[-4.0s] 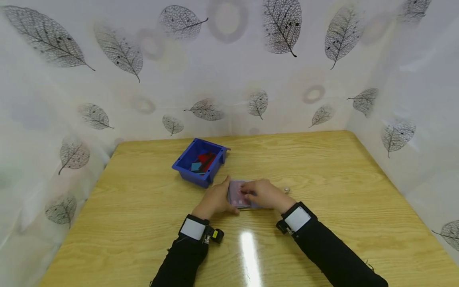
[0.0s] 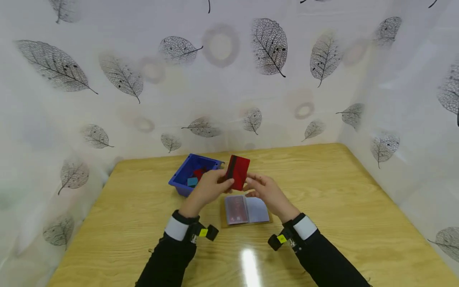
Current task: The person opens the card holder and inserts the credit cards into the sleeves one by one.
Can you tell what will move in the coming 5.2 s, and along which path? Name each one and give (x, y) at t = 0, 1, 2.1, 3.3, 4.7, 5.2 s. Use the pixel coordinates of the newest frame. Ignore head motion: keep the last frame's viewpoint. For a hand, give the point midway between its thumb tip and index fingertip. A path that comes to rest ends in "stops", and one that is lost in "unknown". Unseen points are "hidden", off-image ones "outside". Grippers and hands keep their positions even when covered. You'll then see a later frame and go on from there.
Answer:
red card with black stripe: (237, 173) (254, 198) (244, 207) (236, 211) stops
left hand: (236, 181) (238, 210) (238, 209) (234, 187) unknown
right hand: (242, 181) (260, 195) (248, 200) (251, 199) (263, 204) (263, 204)

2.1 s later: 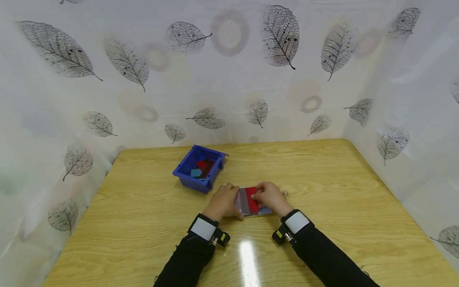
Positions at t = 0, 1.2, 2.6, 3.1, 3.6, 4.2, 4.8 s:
red card with black stripe: (249, 201) (240, 204) stops
red card with black stripe: (206, 167) (206, 167) hidden hidden (210, 162) (237, 173) (246, 200)
left hand: (242, 203) (239, 180) unknown
right hand: (253, 194) (255, 193) (267, 199) (267, 199) (266, 199) (266, 203) (264, 205)

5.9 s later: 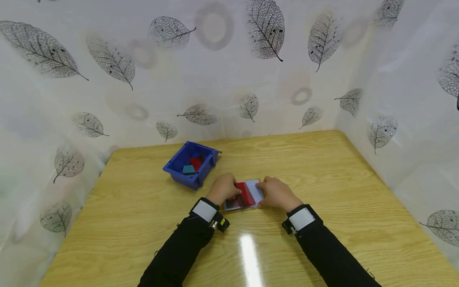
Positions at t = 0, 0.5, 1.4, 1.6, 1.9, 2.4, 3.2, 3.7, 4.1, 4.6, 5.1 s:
red VIP card: (196, 163) (196, 163) (196, 163) (196, 163) (196, 163) (196, 163) (196, 163) hidden hidden hidden (197, 142)
left hand: (238, 191) (247, 187) (230, 196) (230, 197) (229, 197) (227, 198) (219, 173) (196, 162) (198, 164) (200, 164) (195, 139)
right hand: (257, 197) (255, 196) (251, 193) (251, 193) (244, 186) (232, 200) (232, 207) (234, 208) (231, 206) stops

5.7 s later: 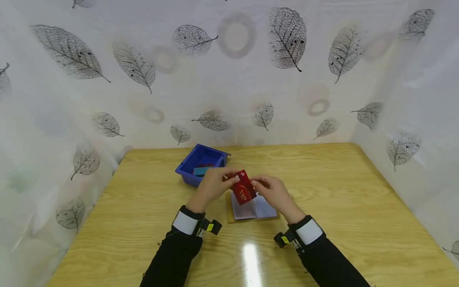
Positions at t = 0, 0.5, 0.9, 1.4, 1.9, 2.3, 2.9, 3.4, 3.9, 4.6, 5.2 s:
red VIP card: (242, 187) (260, 187) (264, 195) (262, 195) (263, 194) (264, 194) (264, 194) (263, 197) (249, 202) (242, 204) (244, 200)
left hand: (239, 174) (246, 195) (245, 205) stops
right hand: (250, 184) (265, 188) (270, 194) (269, 196) (270, 196) (271, 195) (271, 196) (269, 200) (255, 203) (278, 192) (278, 199)

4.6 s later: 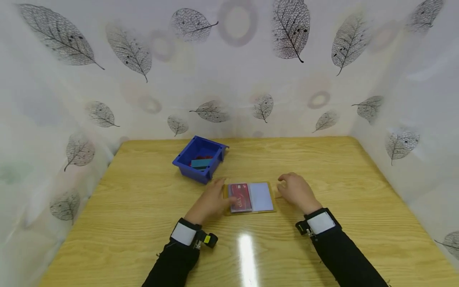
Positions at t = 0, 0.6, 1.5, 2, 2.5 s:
left hand: (231, 188) (227, 184) (254, 200) (253, 197) unknown
right hand: (276, 185) (276, 192) (259, 193) (257, 200) unknown

